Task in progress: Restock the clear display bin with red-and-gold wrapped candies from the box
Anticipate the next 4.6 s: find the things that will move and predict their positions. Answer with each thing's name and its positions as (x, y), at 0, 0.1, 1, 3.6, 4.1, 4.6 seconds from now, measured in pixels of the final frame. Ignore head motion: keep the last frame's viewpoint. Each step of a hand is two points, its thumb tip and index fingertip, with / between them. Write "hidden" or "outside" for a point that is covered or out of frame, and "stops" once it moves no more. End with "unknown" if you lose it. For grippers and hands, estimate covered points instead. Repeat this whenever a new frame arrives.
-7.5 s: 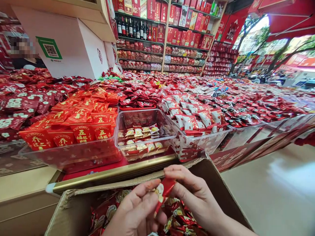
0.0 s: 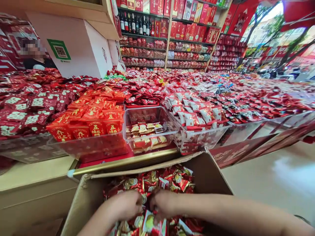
red-and-gold wrapped candy: hidden hidden (151, 216) hidden (147, 133) (149, 130)
right hand: (157, 223)/(154, 211) (157, 223)/(153, 214) (166, 204)/(166, 199) (151, 141)/(148, 142) (159, 143)/(155, 141) (160, 144)/(157, 141)

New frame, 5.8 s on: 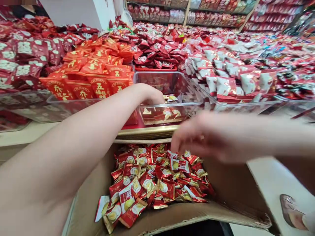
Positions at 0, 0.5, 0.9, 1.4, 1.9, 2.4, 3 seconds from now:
red-and-gold wrapped candy: hidden hidden hidden (166, 155) (165, 159) (169, 159) (191, 142)
right hand: (184, 139)/(177, 147) (152, 175)/(153, 167) (160, 175)/(162, 171) (172, 157)/(172, 157) (170, 162)/(172, 162) (177, 162)/(173, 161) (203, 127)/(201, 146)

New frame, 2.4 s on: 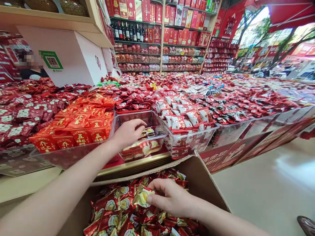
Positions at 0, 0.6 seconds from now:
red-and-gold wrapped candy: (143, 197) (151, 178)
left hand: (145, 131)/(146, 132) (143, 167)/(143, 184)
right hand: (149, 199)/(149, 199) (157, 164)/(162, 179)

